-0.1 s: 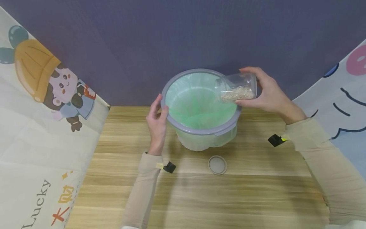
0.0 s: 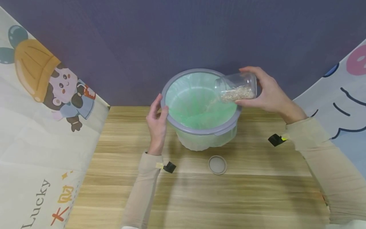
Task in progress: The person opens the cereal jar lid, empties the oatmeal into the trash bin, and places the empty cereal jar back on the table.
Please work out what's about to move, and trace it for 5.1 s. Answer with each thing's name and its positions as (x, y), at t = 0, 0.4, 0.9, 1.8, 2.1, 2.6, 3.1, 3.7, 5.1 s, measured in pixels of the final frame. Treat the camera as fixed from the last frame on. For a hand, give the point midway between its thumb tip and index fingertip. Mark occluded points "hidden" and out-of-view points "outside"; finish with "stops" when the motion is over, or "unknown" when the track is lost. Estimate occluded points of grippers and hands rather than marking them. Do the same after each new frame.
clear plastic cereal jar: (237, 87) (236, 87) (235, 87) (234, 89) (234, 88) (232, 89) (232, 89) (232, 89) (229, 91)
right hand: (242, 85) (240, 86) (239, 86) (237, 88) (236, 88) (235, 89) (234, 89) (234, 89) (231, 89)

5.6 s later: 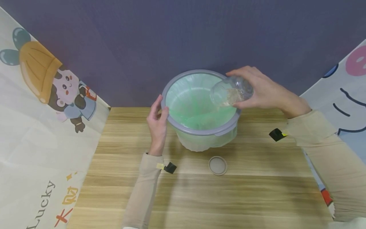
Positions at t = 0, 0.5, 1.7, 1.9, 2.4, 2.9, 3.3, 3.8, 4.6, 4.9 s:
clear plastic cereal jar: (232, 92) (231, 92) (230, 93) (228, 94) (227, 94) (226, 94) stops
right hand: (234, 90) (233, 90) (230, 93) (229, 93) (229, 93) (228, 93) (227, 93) (226, 93) (225, 94) (224, 90)

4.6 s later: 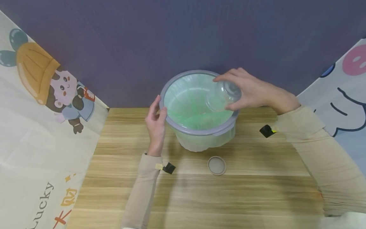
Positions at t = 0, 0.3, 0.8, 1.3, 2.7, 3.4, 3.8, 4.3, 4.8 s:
right hand: (223, 94) (222, 90) (223, 85) (220, 88) (218, 86) (219, 88) (218, 90) (223, 86) (233, 83)

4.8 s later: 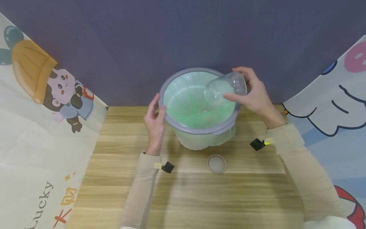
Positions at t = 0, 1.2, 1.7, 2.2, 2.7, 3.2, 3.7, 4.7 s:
clear plastic cereal jar: (225, 88) (225, 90) (218, 92) (219, 89) (212, 91) (210, 88) (216, 88) (224, 89)
right hand: (232, 81) (219, 86) (214, 93) (214, 87) (208, 93) (205, 93) (211, 86) (230, 78)

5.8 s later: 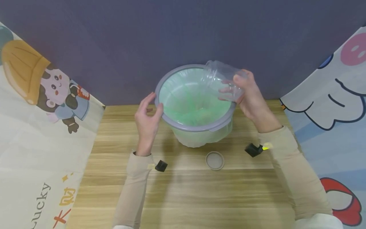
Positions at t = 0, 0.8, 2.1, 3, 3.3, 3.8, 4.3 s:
clear plastic cereal jar: (224, 81) (228, 73) (245, 94) (236, 139) (227, 157) (209, 165) (201, 166)
left hand: (159, 98) (159, 99) (156, 103) (158, 128) (160, 137) (160, 147) (160, 150)
right hand: (238, 71) (241, 67) (242, 97) (237, 137) (226, 157) (210, 167) (201, 169)

